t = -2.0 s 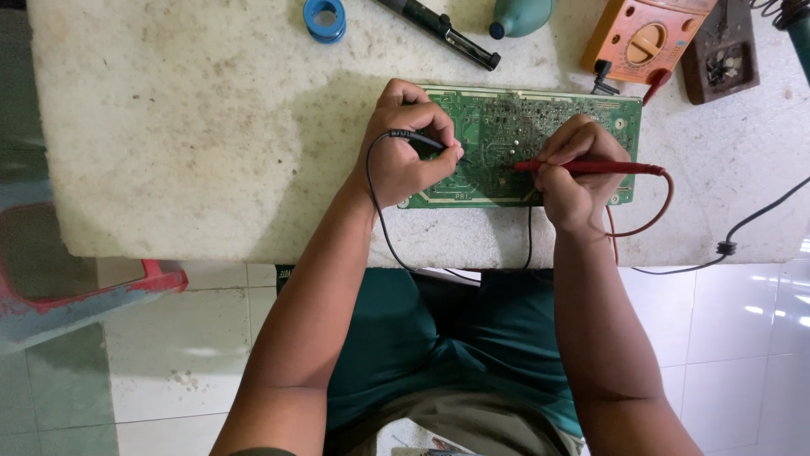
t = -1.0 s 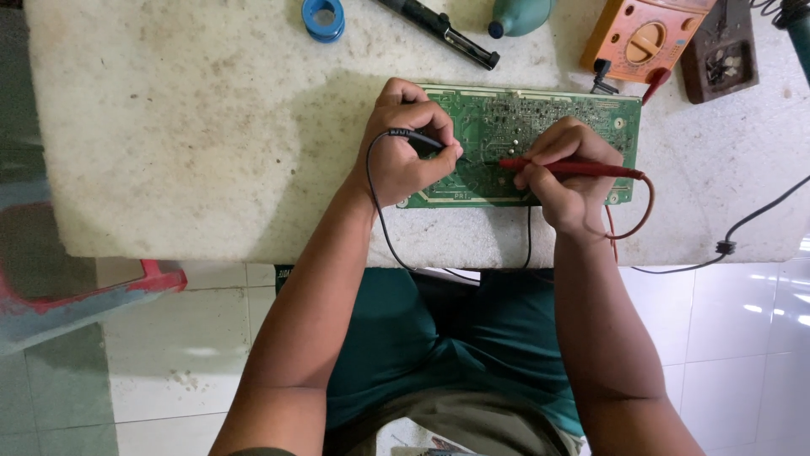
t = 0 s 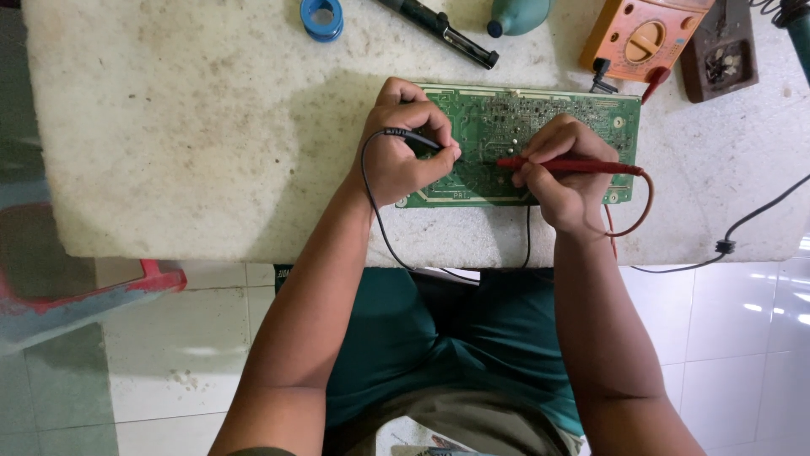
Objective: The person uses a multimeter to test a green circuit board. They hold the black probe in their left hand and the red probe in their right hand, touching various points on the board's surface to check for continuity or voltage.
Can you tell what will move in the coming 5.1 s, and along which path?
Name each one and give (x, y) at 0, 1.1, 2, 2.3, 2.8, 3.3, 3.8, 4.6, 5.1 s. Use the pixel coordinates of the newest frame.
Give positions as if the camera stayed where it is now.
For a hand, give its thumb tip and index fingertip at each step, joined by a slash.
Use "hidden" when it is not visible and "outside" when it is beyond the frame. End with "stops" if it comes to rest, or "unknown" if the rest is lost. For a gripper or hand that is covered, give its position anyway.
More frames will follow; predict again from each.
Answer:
red multimeter probe: (564, 165) (565, 164) (593, 167) (589, 164) (590, 172) (593, 166) (597, 168) (606, 175) (597, 178)
right hand: (529, 167)/(539, 167) (528, 164)/(539, 165) (567, 153)/(582, 160) (562, 152)/(576, 158) (566, 158)/(579, 164) (562, 157)/(578, 161) (565, 158)/(579, 161) (569, 159)/(586, 169) (565, 161)/(578, 169)

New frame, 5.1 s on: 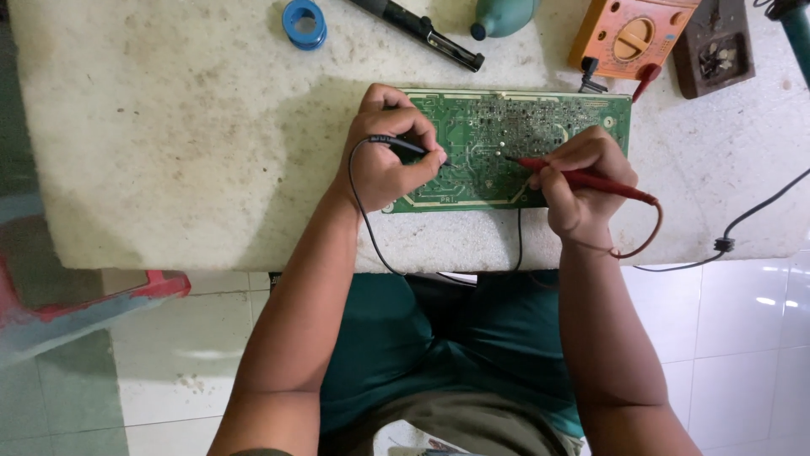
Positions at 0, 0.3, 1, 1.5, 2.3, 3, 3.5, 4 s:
black multimeter probe: (409, 146) (420, 151) (434, 157) stops
left hand: (439, 160)/(427, 155) (461, 154)/(444, 153) (471, 155)/(455, 155) stops

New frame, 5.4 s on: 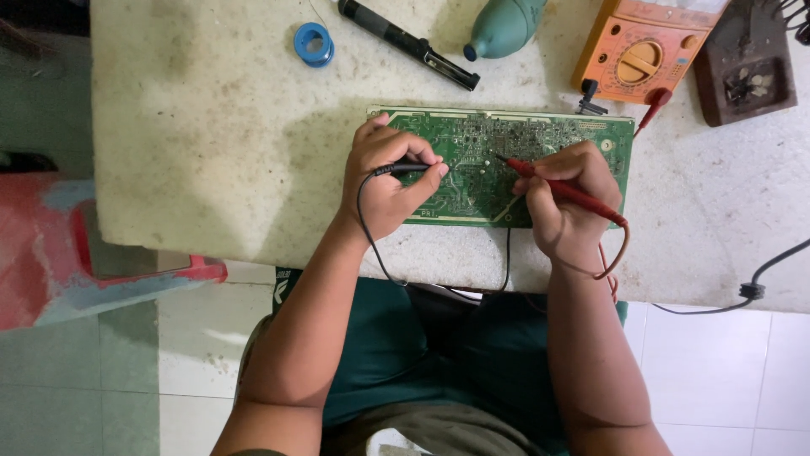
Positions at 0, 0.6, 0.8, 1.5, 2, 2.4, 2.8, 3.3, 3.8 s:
black multimeter probe: (411, 167) (409, 162) (411, 163) (412, 165) (412, 161) (416, 157) (422, 167) (435, 163) (435, 175)
left hand: (445, 166)/(432, 167) (444, 161)/(428, 160) (444, 161)/(429, 159) (444, 161)/(430, 159) (443, 157)/(432, 157) (449, 156)/(434, 154) (455, 165)/(440, 164) (468, 164)/(455, 162) (467, 170)/(453, 171)

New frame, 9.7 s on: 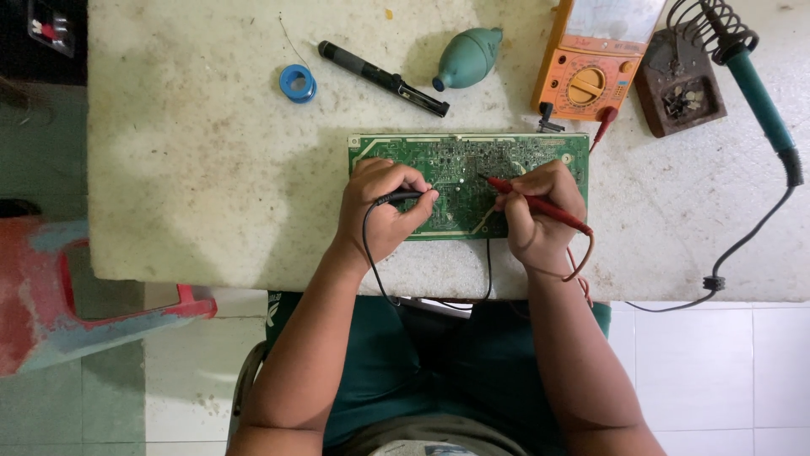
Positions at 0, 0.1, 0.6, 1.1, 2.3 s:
red multimeter probe: (537, 204) (536, 203) (537, 203) (538, 202) (516, 214)
right hand: (522, 193)/(523, 195) (522, 192)/(521, 195) (520, 191)/(523, 195) (521, 191)/(525, 193) (482, 209)/(489, 206)

